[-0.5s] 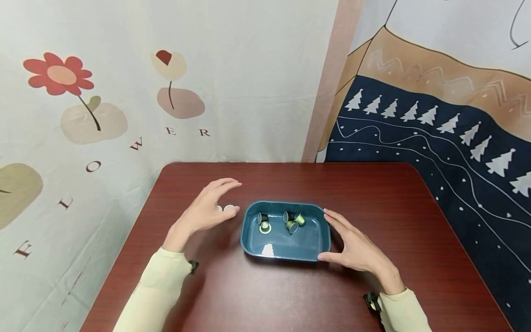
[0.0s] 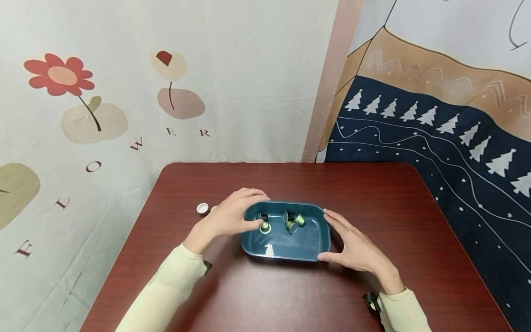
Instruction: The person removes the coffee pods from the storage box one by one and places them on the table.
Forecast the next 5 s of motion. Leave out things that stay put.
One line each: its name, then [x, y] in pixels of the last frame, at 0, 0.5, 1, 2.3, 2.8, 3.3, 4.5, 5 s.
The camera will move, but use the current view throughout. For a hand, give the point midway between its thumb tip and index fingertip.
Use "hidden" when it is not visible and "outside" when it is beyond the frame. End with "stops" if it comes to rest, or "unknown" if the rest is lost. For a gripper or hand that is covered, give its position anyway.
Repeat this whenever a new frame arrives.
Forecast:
green coffee pod: [265, 227] [265, 227] [265, 227] [267, 229] [270, 224] [268, 220] [227, 206] [207, 202]
left hand: [258, 212] [267, 226] [263, 228] [260, 233] [263, 229] [262, 221] [222, 207] [203, 203]

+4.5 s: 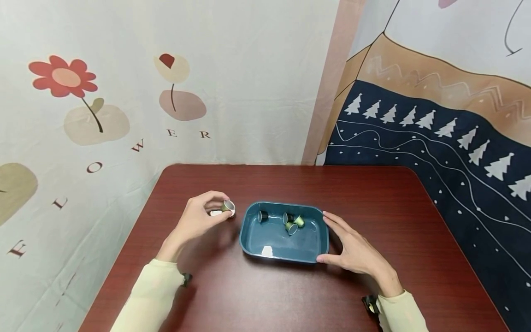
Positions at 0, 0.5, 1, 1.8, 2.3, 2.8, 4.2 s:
green coffee pod: [227, 207] [208, 203] [188, 204] [184, 209] [189, 211] stops
left hand: [222, 208] [203, 205] [185, 203] [180, 209] [184, 210] [184, 210] [179, 210]

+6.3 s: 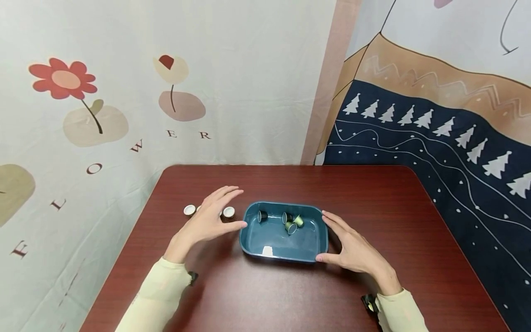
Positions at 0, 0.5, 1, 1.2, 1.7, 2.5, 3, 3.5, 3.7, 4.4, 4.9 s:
black coffee pod: [263, 216] [263, 216] [263, 216] [263, 216] [263, 216] [264, 222] [267, 225] [269, 227] [269, 226] [263, 217] [262, 215]
left hand: [237, 209] [258, 217] [266, 222] [265, 222] [264, 221] [258, 222] [262, 226] [263, 229] [265, 229] [263, 219] [260, 215]

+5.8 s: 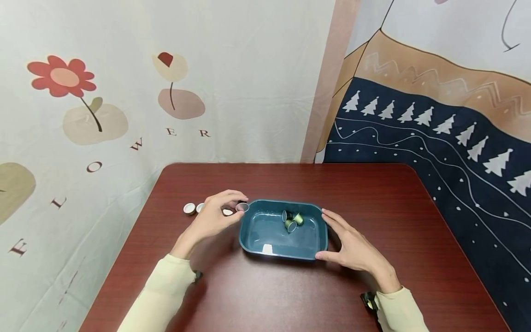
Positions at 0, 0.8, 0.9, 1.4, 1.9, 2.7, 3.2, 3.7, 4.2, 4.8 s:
black coffee pod: [241, 207] [228, 216] [228, 217] [228, 223] stops
left hand: [238, 208] [224, 218] [224, 220] [223, 226] [219, 228] [219, 229] [219, 227] [219, 227] [216, 230] [214, 220]

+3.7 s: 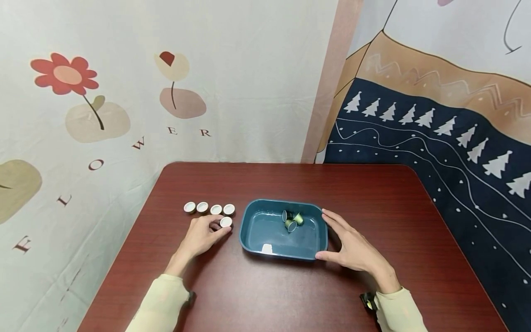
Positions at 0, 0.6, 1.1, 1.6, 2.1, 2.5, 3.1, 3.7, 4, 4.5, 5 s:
left hand: [220, 226] [217, 229] [215, 219] [232, 212] [259, 214] [273, 220] [284, 226] [286, 227] [287, 228] [285, 233] [283, 232]

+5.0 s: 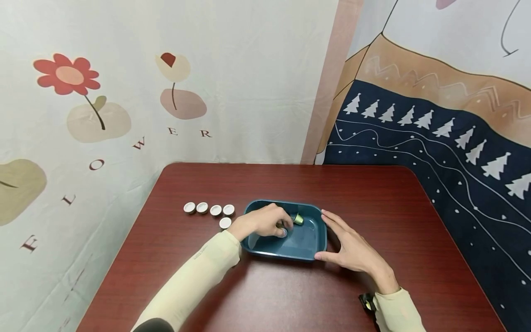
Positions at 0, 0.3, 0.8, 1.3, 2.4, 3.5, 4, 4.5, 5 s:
green coffee pod: [282, 229] [280, 227] [275, 225] [269, 221] [241, 219] [222, 222] [217, 223] [210, 224] [206, 224]
left hand: [282, 233] [279, 229] [274, 225] [267, 225] [238, 223] [217, 224] [212, 225] [206, 225] [202, 225]

